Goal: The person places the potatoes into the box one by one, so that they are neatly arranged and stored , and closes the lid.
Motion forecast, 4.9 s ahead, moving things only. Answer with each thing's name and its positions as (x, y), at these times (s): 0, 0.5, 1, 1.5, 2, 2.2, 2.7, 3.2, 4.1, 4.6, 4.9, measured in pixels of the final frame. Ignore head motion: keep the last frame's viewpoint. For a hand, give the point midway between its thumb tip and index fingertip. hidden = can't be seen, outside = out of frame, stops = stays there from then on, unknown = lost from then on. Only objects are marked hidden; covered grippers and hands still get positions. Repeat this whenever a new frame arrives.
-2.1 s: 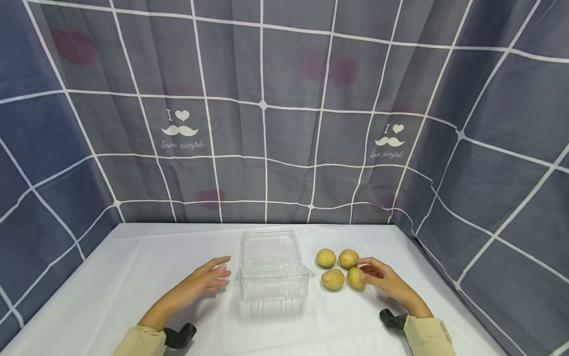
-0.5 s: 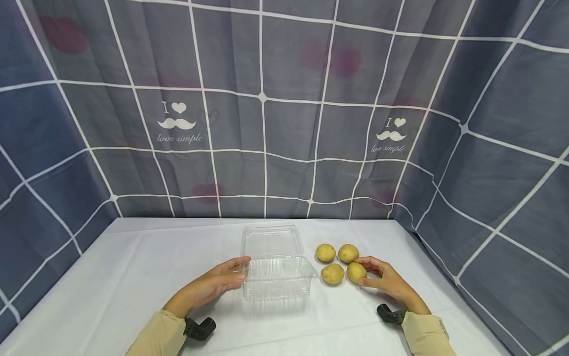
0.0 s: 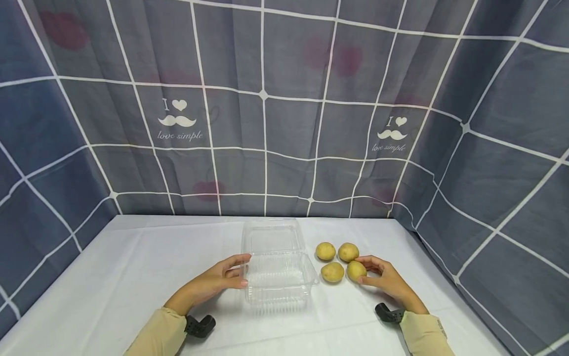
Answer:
round yellow potato: (357, 271) (357, 269) (357, 266) (356, 264) (351, 263) (348, 262) (340, 262) (331, 261) (316, 262) (309, 261) (303, 260)
right hand: (356, 272) (357, 270) (358, 267) (356, 265) (352, 265) (350, 264) (341, 263) (331, 262) (317, 265) (310, 264) (303, 263)

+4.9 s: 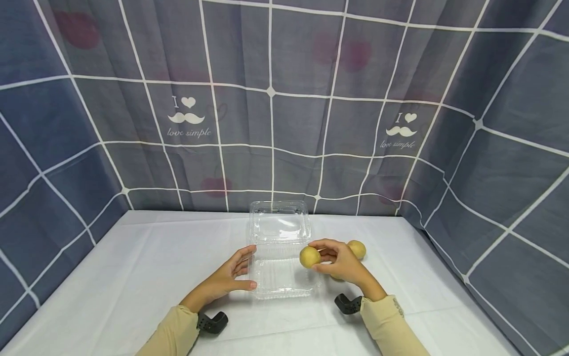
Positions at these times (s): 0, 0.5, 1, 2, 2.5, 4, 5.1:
round yellow potato: (309, 257) (299, 258) (288, 263) (273, 268) (268, 273) (266, 280) (266, 280)
right hand: (310, 260) (298, 261) (286, 264) (272, 271) (266, 277) (265, 282) (278, 260)

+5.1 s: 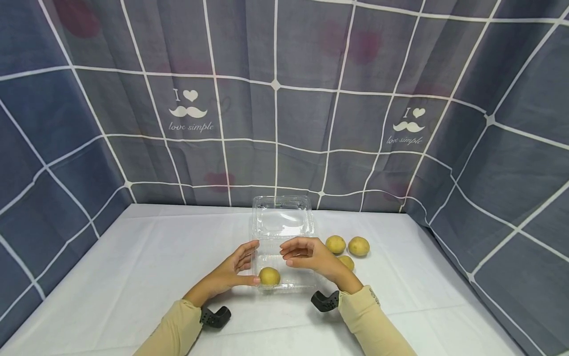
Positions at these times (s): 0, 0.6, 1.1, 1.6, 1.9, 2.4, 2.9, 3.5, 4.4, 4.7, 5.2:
right hand: (281, 258) (301, 252) (315, 253) (325, 254) (329, 256) (339, 256) (347, 254) (348, 258) (344, 266) stops

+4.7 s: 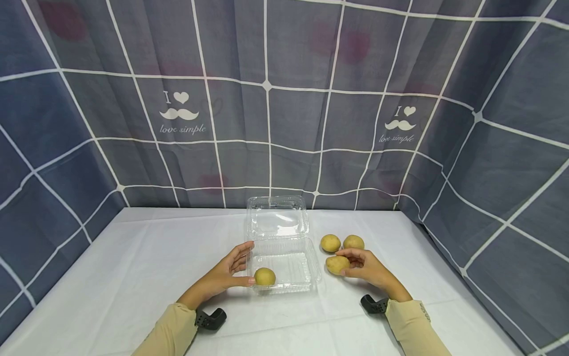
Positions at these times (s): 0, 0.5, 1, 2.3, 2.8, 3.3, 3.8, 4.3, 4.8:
oblong yellow potato: (337, 265) (337, 265) (338, 261) (328, 259) (324, 258) (316, 257) (307, 256) (298, 254) (287, 252)
right hand: (338, 266) (339, 267) (339, 262) (329, 260) (325, 260) (317, 258) (308, 257) (298, 254) (288, 254)

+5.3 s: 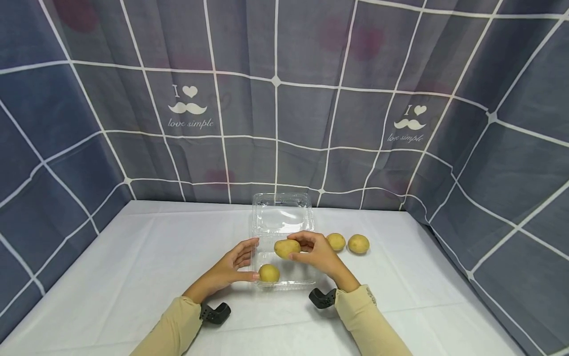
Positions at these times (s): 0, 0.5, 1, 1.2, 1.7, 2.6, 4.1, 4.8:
oblong yellow potato: (287, 249) (281, 249) (277, 250) (274, 251) (272, 254) stops
right hand: (287, 249) (280, 250) (275, 251) (274, 252) (270, 253) (268, 258) (276, 253) (290, 250)

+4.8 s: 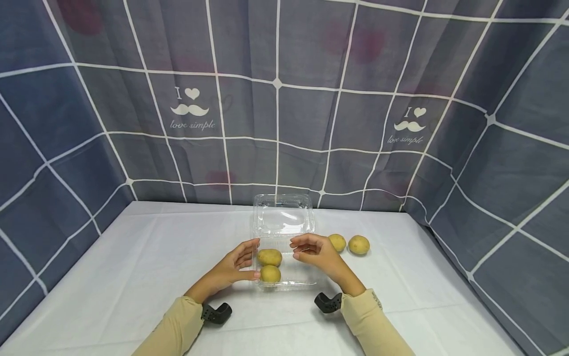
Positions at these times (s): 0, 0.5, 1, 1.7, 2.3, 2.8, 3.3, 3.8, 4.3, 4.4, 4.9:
right hand: (291, 251) (298, 251) (306, 250) (324, 239) (337, 234) (353, 230) (362, 229) (364, 232) (362, 236) (362, 237) (359, 240)

